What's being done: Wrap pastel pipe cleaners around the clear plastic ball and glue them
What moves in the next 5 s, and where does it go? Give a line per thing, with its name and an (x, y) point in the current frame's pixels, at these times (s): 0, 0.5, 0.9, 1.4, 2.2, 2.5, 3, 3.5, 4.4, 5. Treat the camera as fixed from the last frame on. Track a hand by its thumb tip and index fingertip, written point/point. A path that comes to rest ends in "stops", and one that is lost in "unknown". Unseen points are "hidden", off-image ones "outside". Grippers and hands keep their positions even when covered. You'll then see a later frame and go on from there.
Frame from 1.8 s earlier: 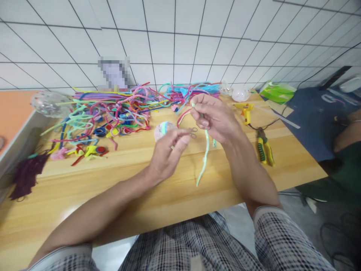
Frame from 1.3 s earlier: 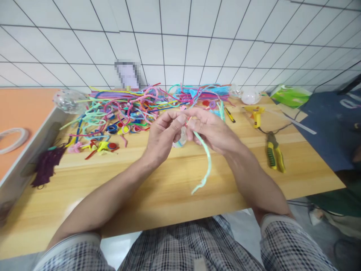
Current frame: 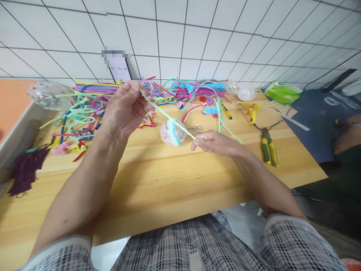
light green pipe cleaner: (189, 135) (230, 116) (219, 121) (214, 126) (214, 126) (214, 126) (214, 126) (214, 126) hidden hidden
light green pipe cleaner: hidden hidden hidden hidden hidden (92, 114) (56, 93) (89, 92) (114, 98) (191, 119)
left hand: (141, 85)/(136, 90) (150, 94)/(147, 96) (78, 61)/(75, 66) (98, 102)/(95, 100) (79, 94)/(72, 94) (97, 121)/(88, 114) (52, 94)/(65, 97) (90, 106)/(94, 102) (103, 113)/(97, 112) (174, 123)/(170, 129)
right hand: (192, 141)/(193, 150) (228, 117)/(224, 123) (224, 124)/(225, 126) (225, 124)/(223, 123) (207, 120)/(205, 117) (175, 116)/(173, 116) (110, 104)/(110, 105) (80, 94)/(93, 102) (93, 55)/(110, 72) (192, 90)/(193, 104)

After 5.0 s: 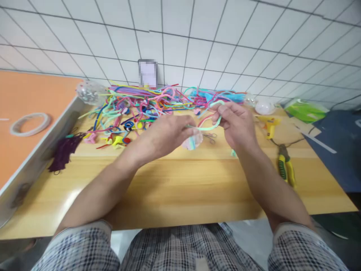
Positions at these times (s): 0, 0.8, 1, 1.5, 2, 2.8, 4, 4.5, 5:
light green pipe cleaner: (213, 126) (225, 143) (224, 148) (229, 151) (232, 151) (236, 149) (232, 150) (234, 148) (235, 148)
left hand: (197, 129)/(192, 133) (221, 165)/(213, 177) (224, 170)/(216, 184) (223, 180)/(217, 192) (220, 187)/(216, 200) (219, 190)/(214, 200) (242, 168)/(244, 178) (238, 159)/(238, 169) (233, 164)/(239, 172)
right hand: (218, 101)/(215, 113) (228, 114)/(230, 118) (226, 116)/(227, 120) (238, 108)/(239, 116) (240, 107)/(239, 117) (251, 104)/(252, 111) (227, 117)/(229, 123) (235, 111)/(231, 116) (239, 108)/(234, 116)

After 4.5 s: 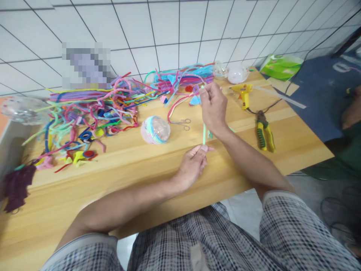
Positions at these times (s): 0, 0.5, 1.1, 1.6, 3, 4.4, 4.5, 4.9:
light green pipe cleaner: (205, 129) (206, 130) (210, 130) hidden (177, 132) (177, 146) stops
left hand: (209, 142)/(213, 151) (207, 147)/(215, 153) (217, 151)/(222, 158) (215, 177)/(219, 174) (142, 86)/(153, 118) (141, 99)/(155, 125) (140, 103)/(157, 129) (141, 103)/(161, 129)
right hand: (198, 88)/(196, 95) (200, 84)/(199, 95) (201, 81)/(203, 93) unknown

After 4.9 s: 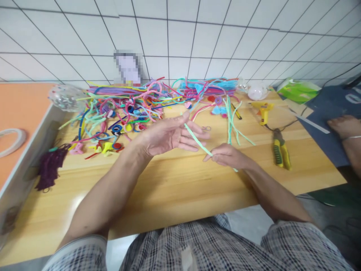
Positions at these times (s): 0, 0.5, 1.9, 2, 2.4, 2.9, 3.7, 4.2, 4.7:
clear plastic ball with pastel stripes: (191, 141) (191, 141) (184, 133) (184, 133) (185, 139) (188, 142) (182, 143) stops
light green pipe cleaner: (206, 151) (210, 146) (229, 118) stops
yellow hot glue gun: (263, 108) (263, 108) (263, 108) (263, 108) (263, 108) (263, 108) (263, 108) (263, 108) (254, 116)
left hand: (192, 109)/(201, 134) (179, 106)/(193, 123) (188, 146)/(171, 120) (189, 146)/(173, 123) (189, 153)/(177, 127) (193, 158)/(182, 129) (186, 153)/(179, 129) stops
right hand: (211, 159)/(203, 163) (218, 156)/(207, 162) (225, 124)/(221, 124) (223, 125)/(219, 126) (207, 141)/(203, 136) (202, 155)/(196, 139) (207, 140)/(200, 137) (250, 119)/(251, 120) unknown

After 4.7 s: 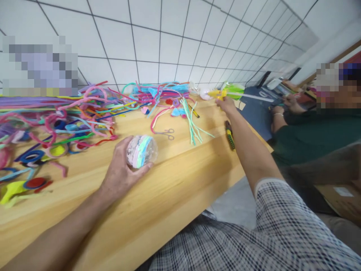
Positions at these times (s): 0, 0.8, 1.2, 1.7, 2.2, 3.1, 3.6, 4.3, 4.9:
clear plastic ball with pastel stripes: (142, 152) (143, 143) (144, 143) stops
yellow hot glue gun: (206, 112) (189, 131) (180, 148) (176, 153) stops
left hand: (151, 162)/(133, 136) (152, 154)/(130, 130) (154, 156)/(131, 130) (155, 160)/(134, 133) stops

